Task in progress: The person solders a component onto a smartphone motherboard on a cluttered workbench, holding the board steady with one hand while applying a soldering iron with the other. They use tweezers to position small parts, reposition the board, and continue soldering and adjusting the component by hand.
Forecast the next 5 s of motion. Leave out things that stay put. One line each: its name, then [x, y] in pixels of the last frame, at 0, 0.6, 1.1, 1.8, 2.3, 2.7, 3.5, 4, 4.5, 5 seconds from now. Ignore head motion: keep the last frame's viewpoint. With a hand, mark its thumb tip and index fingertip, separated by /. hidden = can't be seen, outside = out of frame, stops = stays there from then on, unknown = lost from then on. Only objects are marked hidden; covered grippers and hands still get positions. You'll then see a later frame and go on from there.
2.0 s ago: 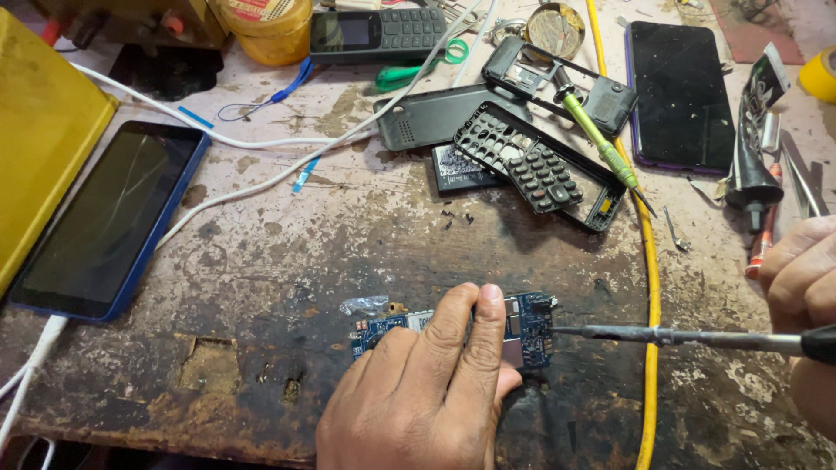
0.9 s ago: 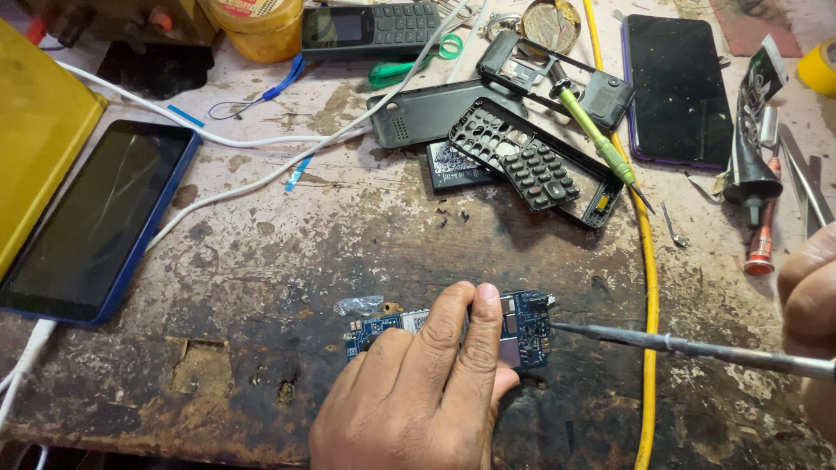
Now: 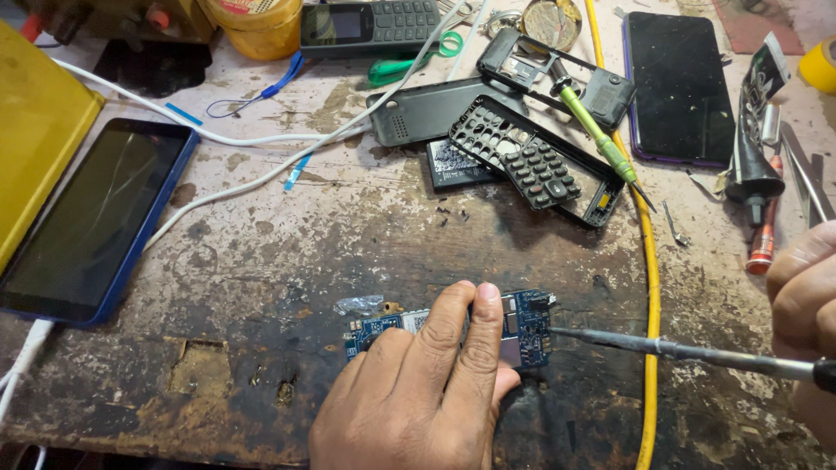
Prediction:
yellow-handled soldering iron: [729, 358] [732, 346] [731, 342] [729, 340] [731, 342] [732, 326] outside outside outside [795, 332]
blue phone circuit board: [448, 338] [448, 338] [448, 337] [448, 337] [449, 337] [449, 338] [453, 337] [451, 332] [441, 317] [434, 309]
left hand: [509, 388]/[490, 296] [508, 390]/[492, 298] [506, 389]/[492, 297] [507, 390]/[491, 298] [508, 388]/[489, 295] [508, 389]/[493, 297] [501, 386]/[490, 304] [504, 381]/[489, 302] [503, 371]/[490, 288] [483, 365]/[466, 294]
right hand: [794, 351]/[828, 350] [802, 363]/outside [795, 347]/[834, 335] [778, 305]/outside [785, 293]/[835, 346] [766, 303]/[812, 325] outside outside outside outside

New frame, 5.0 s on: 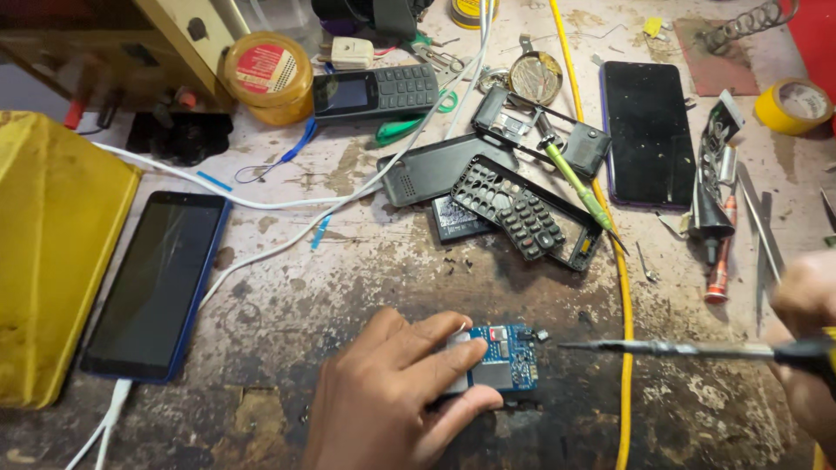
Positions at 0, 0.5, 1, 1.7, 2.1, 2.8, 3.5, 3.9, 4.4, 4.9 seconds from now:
yellow-handled soldering iron: [745, 351] [667, 418] [646, 419] [640, 423] [642, 419] [645, 419] [641, 417] [638, 417] [666, 411] [723, 378]
right hand: [776, 307]/[804, 339] [756, 347]/[772, 377] [751, 355]/[764, 381] [748, 359]/[759, 380] [746, 359]/[755, 375] [747, 360]/[751, 370] [748, 357]/[749, 362] [746, 355]/[745, 356] [747, 347]/[743, 345] [757, 334]/[749, 328]

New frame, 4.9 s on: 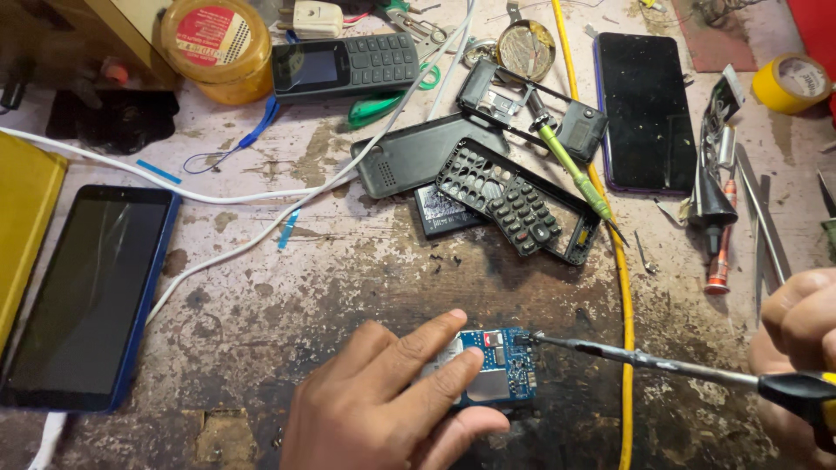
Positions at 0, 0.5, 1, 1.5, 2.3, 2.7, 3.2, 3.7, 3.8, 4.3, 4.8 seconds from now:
yellow-handled soldering iron: [731, 379] [782, 365] outside outside outside stops
small spool of solder wire: hidden [319, 370] [345, 288] [350, 297] hidden hidden [383, 297] stops
metal tweezers: [762, 219] [762, 219] [762, 219] [762, 219] [758, 217] [798, 194] [577, 272] [626, 286] [623, 299] [609, 359] [610, 361]
black phone front shell with keypad: [517, 201] [517, 201] [517, 201] [517, 201] [517, 201] [517, 201] [517, 201] [517, 201] [518, 204] [504, 225] [504, 226]
left hand: [492, 424]/[467, 358] [344, 358]/[343, 270] [383, 337]/[396, 300] [364, 344]/[362, 320] outside/[463, 395] [492, 451]/[487, 347] [466, 436]/[464, 355] [468, 423]/[464, 343] stops
right hand: [764, 329]/[752, 321] [791, 331]/[768, 315] outside/[822, 159] [834, 3]/outside [741, 246]/[778, 199] [793, 243]/[826, 154] [596, 274]/[571, 229] [605, 328]/[588, 293] [595, 340]/[578, 304] [574, 359]/[594, 329] [565, 361]/[582, 332]

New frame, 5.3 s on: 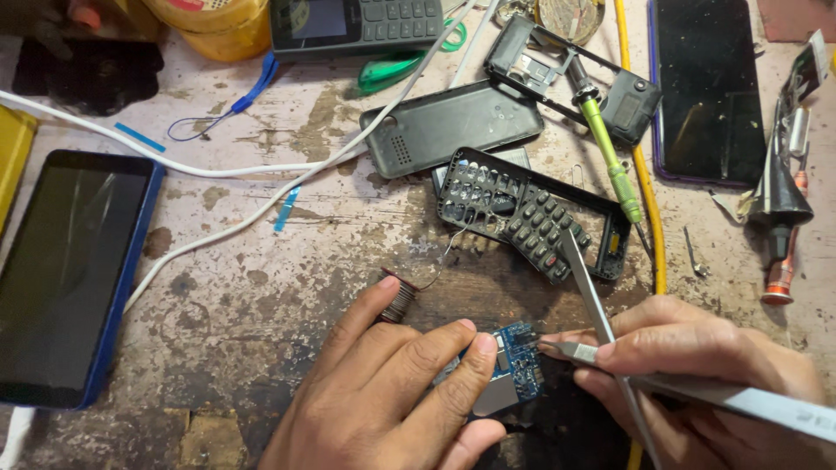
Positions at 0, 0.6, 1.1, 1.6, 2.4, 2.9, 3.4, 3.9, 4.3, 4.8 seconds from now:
small spool of solder wire: [396, 299] [396, 299] [396, 299] [396, 299] [396, 299] [396, 299] [327, 275] [319, 253] [322, 257] [310, 251]
metal tweezers: [660, 381] [750, 273] outside [760, 175] [748, 183] [764, 197] [788, 216] stops
tiny silver component: [563, 337] [563, 337] [563, 337] [563, 337] [563, 337] [563, 337] [563, 337] [563, 337] [563, 335] [579, 350]
left hand: [487, 444]/[481, 351] [487, 441]/[484, 354] [493, 438]/[490, 359] [490, 436]/[491, 357] [485, 435]/[500, 365] [482, 424]/[468, 346] [346, 310]/[320, 233] [329, 275]/[319, 219] [333, 275]/[318, 214] [361, 331]/[341, 279]
right hand: [591, 366]/[618, 338] [733, 285]/[736, 244] [784, 190]/[774, 199] [704, 223]/[725, 176] [713, 208]/[732, 176] [701, 219]/[731, 193] [692, 234]/[715, 215] [683, 296]/[697, 266] [609, 381]/[575, 333] [620, 379]/[605, 351]

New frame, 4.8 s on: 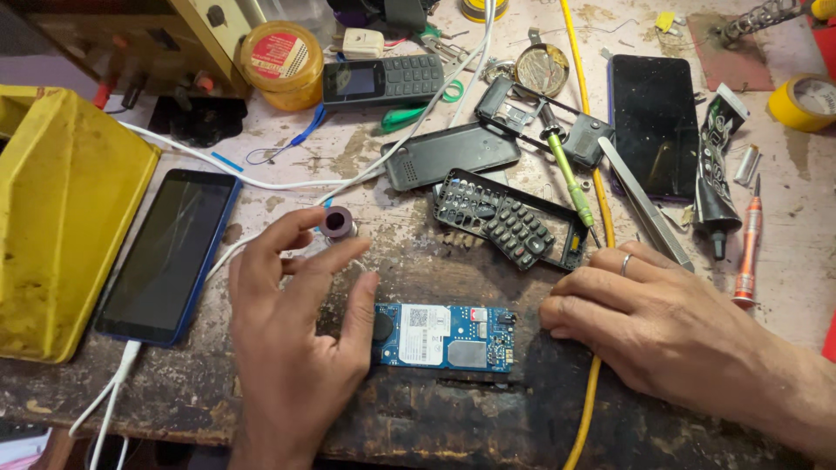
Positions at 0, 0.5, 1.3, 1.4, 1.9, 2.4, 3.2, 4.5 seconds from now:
left hand: [369, 281]/[356, 237] [372, 287]/[359, 242] [379, 296]/[352, 239] [383, 299]/[362, 248] [394, 309]/[385, 271] [449, 420]/[433, 288] [440, 366]/[421, 301] [777, 423]/[670, 196]
right hand: [569, 339]/[555, 315] [590, 307]/[573, 275] [585, 316]/[579, 250] [587, 313]/[586, 246] [579, 314]/[574, 259] [577, 356]/[578, 251] [587, 296]/[587, 270] [760, 380]/[798, 139]

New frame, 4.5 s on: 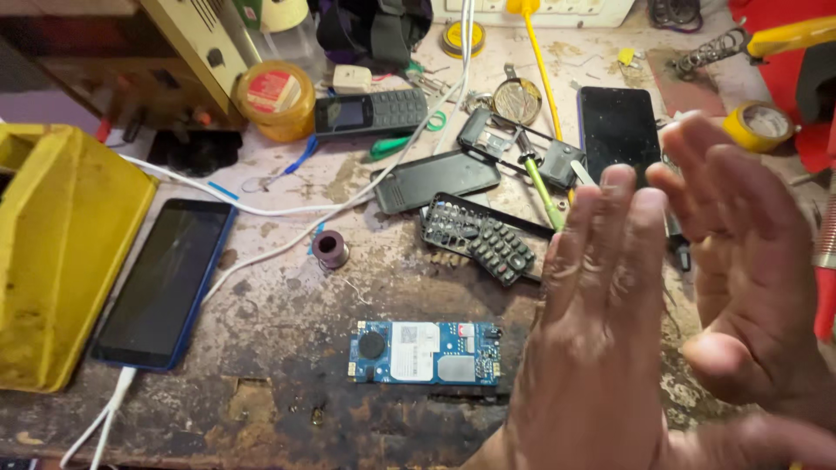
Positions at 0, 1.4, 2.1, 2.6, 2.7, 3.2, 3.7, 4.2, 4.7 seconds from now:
left hand: [736, 416]/[625, 214] [453, 395]/[445, 327] [452, 385]/[443, 323] [455, 387]/[441, 320] [454, 387]/[441, 320] [454, 391]/[442, 322] [428, 366]/[419, 308] [331, 283]/[349, 249] [398, 326]/[391, 316]
right hand: [707, 372]/[725, 163] [562, 385]/[552, 356] [561, 348]/[546, 321] [561, 353]/[547, 325] [560, 357]/[545, 329] [572, 356]/[539, 332] [564, 365]/[547, 341] [548, 356]/[540, 330] [561, 349]/[528, 325]

